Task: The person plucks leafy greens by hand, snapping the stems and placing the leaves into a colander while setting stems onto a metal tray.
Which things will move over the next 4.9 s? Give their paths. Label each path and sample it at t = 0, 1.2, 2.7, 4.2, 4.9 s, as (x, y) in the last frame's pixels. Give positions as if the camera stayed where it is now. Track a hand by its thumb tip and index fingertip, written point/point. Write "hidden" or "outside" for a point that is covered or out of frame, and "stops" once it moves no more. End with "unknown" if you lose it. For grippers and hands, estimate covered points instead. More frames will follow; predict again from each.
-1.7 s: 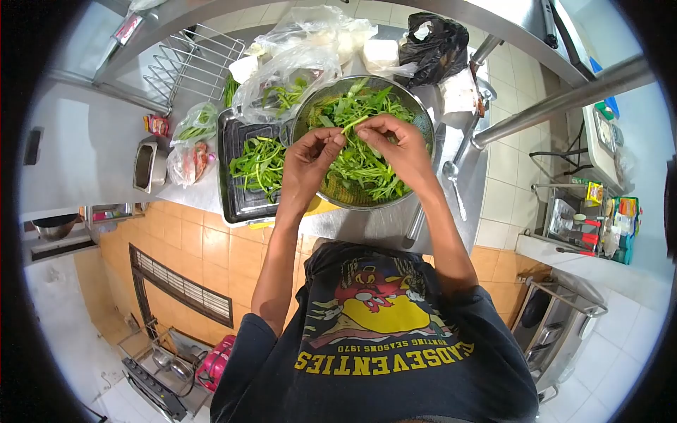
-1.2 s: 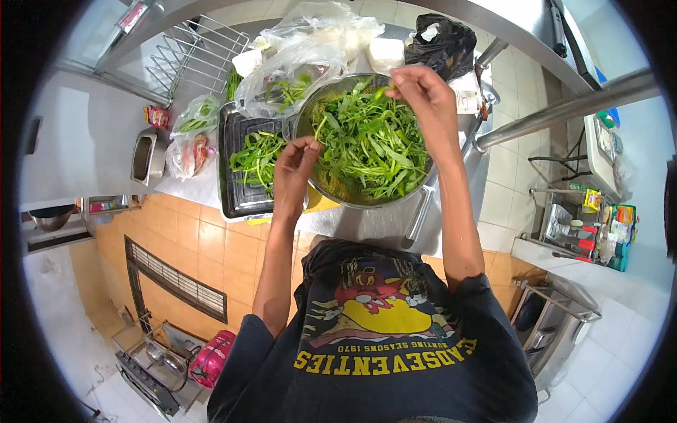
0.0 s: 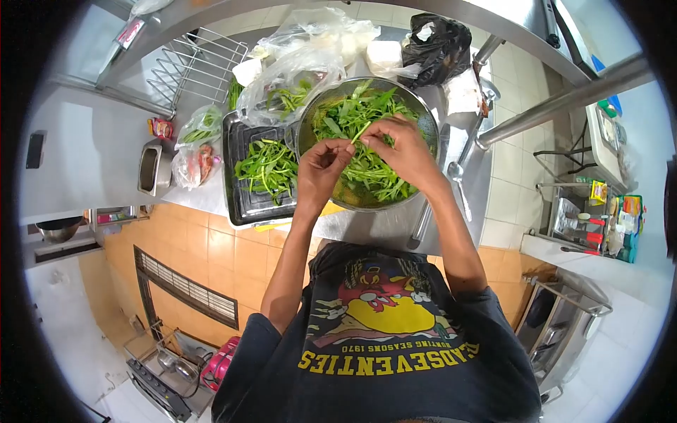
green water spinach stem: (355, 137) (307, 132) (334, 140) (341, 142) (254, 151)
left hand: (352, 149)/(351, 146) (310, 141)/(315, 139) (329, 137)/(328, 133) (357, 151)/(346, 143) (268, 159)/(258, 144)
right hand: (366, 142)/(367, 137) (359, 96)/(354, 93) (387, 158)/(383, 153) (366, 154)/(367, 147) (402, 137)/(400, 133)

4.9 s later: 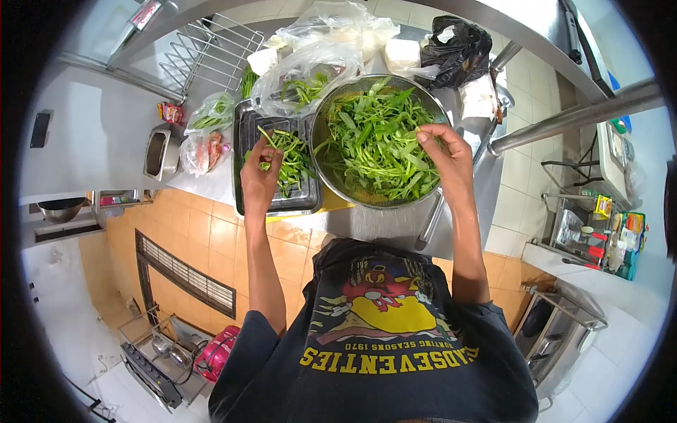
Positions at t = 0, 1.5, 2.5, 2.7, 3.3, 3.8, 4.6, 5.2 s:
leafy water spinach sprig: hidden hidden (390, 110) (380, 122) (348, 118) (347, 135) (369, 118) (375, 129)
left hand: (281, 150)/(271, 134) (272, 163)/(262, 143) (329, 137)/(331, 137) (358, 144)/(357, 143) (347, 127)/(348, 124) (342, 135)/(344, 130) (358, 136)/(356, 126) (357, 143)/(354, 135)
right hand: (420, 137)/(418, 133) (417, 163)/(416, 159) (421, 131)/(424, 125) (404, 145)/(408, 137) (416, 150)/(412, 141) (391, 159)/(388, 152) (402, 150)/(402, 141) (402, 138)/(410, 122)

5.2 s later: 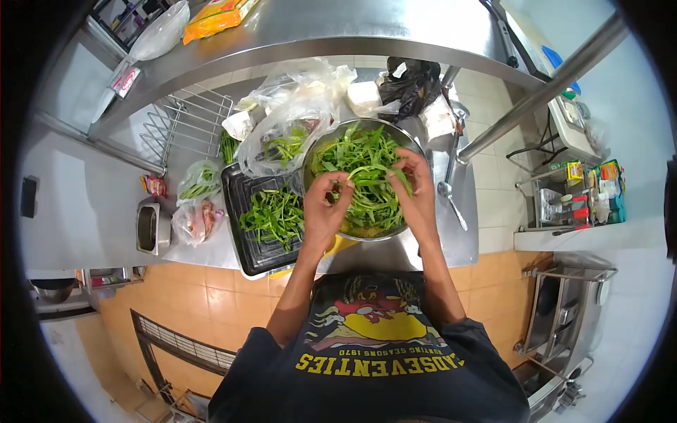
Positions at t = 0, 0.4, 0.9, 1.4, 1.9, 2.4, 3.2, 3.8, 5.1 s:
leafy water spinach sprig: (365, 169) (350, 164) (345, 173) (352, 177) (353, 179) (322, 179) (330, 211) (337, 187) (349, 181)
left hand: (351, 185)/(347, 179) (343, 176)/(342, 171) (342, 181)/(342, 177) (351, 185)/(348, 177) (352, 186)/(348, 179) (320, 176)/(321, 174) (341, 210)/(338, 206) (336, 186)/(332, 185) (350, 177)/(332, 166)
right hand: (390, 172)/(393, 157) (406, 147)/(392, 144) (380, 165)/(371, 160) (368, 176)/(366, 167) (364, 182)/(365, 176) (389, 150)/(386, 146) (284, 172)/(282, 163) (372, 154)/(366, 149) (367, 187)/(365, 179)

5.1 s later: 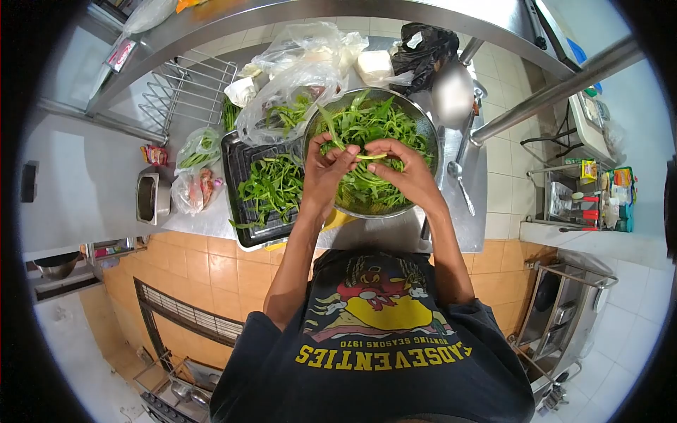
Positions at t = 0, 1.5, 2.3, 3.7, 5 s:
leafy water spinach sprig: (351, 154) (332, 173) (345, 155) (348, 141) (333, 171)
left hand: (352, 150)/(334, 136) (339, 177)/(327, 167) (342, 153)/(343, 147) (342, 149)/(335, 139) (329, 177)/(321, 169)
right hand: (370, 162)/(369, 153) (315, 91)/(317, 81) (373, 147)/(370, 137) (362, 147)/(361, 135) (286, 92)/(285, 91)

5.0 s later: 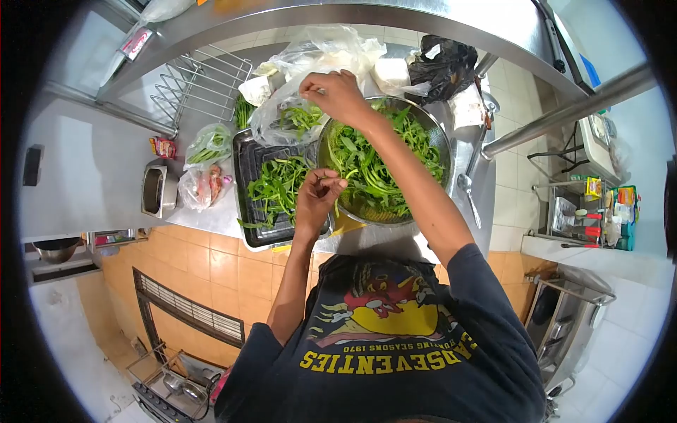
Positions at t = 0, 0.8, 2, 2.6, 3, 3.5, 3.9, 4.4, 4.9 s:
leafy water spinach sprig: (347, 178) (369, 154) (374, 164) (372, 165) hidden hidden hidden hidden hidden
left hand: (343, 183)/(335, 175) (367, 165)/(360, 153) (368, 171)/(364, 163) (367, 168)/(368, 166) (317, 160)/(321, 153) (294, 168)/(290, 155) (374, 169)/(370, 155) (305, 165)/(303, 160) (283, 178)/(276, 167)
right hand: (305, 95)/(304, 94) (378, 159)/(377, 152) (385, 169)/(387, 163) (378, 168)/(380, 162) (399, 156)/(398, 151) (404, 148)/(404, 145) (381, 160)/(381, 157) (402, 153)/(400, 148) (387, 187)/(384, 181)

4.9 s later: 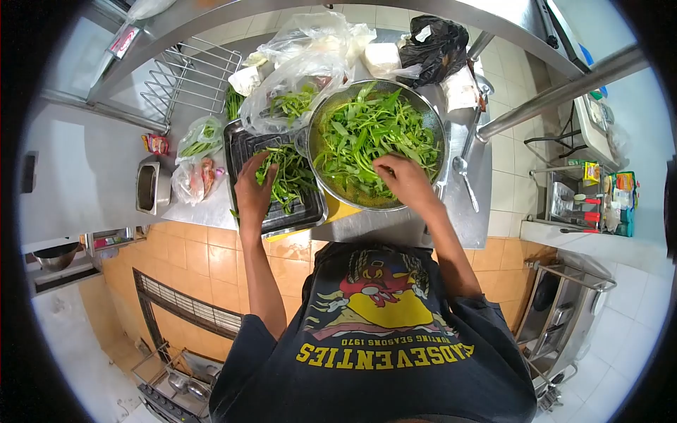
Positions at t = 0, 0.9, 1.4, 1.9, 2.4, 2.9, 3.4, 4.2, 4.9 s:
long thick water spinach stalk: hidden (387, 134) (421, 127) (431, 122) (412, 123) (418, 105) (388, 137) (369, 118) (368, 131)
left hand: (274, 166)/(267, 155) (363, 154)/(363, 129) (341, 170)/(346, 159) (353, 151)/(346, 131) (356, 142)/(351, 127) (346, 146)/(336, 124) (377, 152)/(374, 139) (367, 141)/(363, 133) (353, 150)/(354, 138)
right hand: (380, 171)/(377, 164) (393, 132)/(396, 125) (443, 97)/(445, 93) (463, 92)/(464, 82) (464, 94)/(466, 86) (488, 93)/(485, 84) (417, 109)/(411, 102) (385, 121)/(386, 107) (412, 123)/(408, 115)

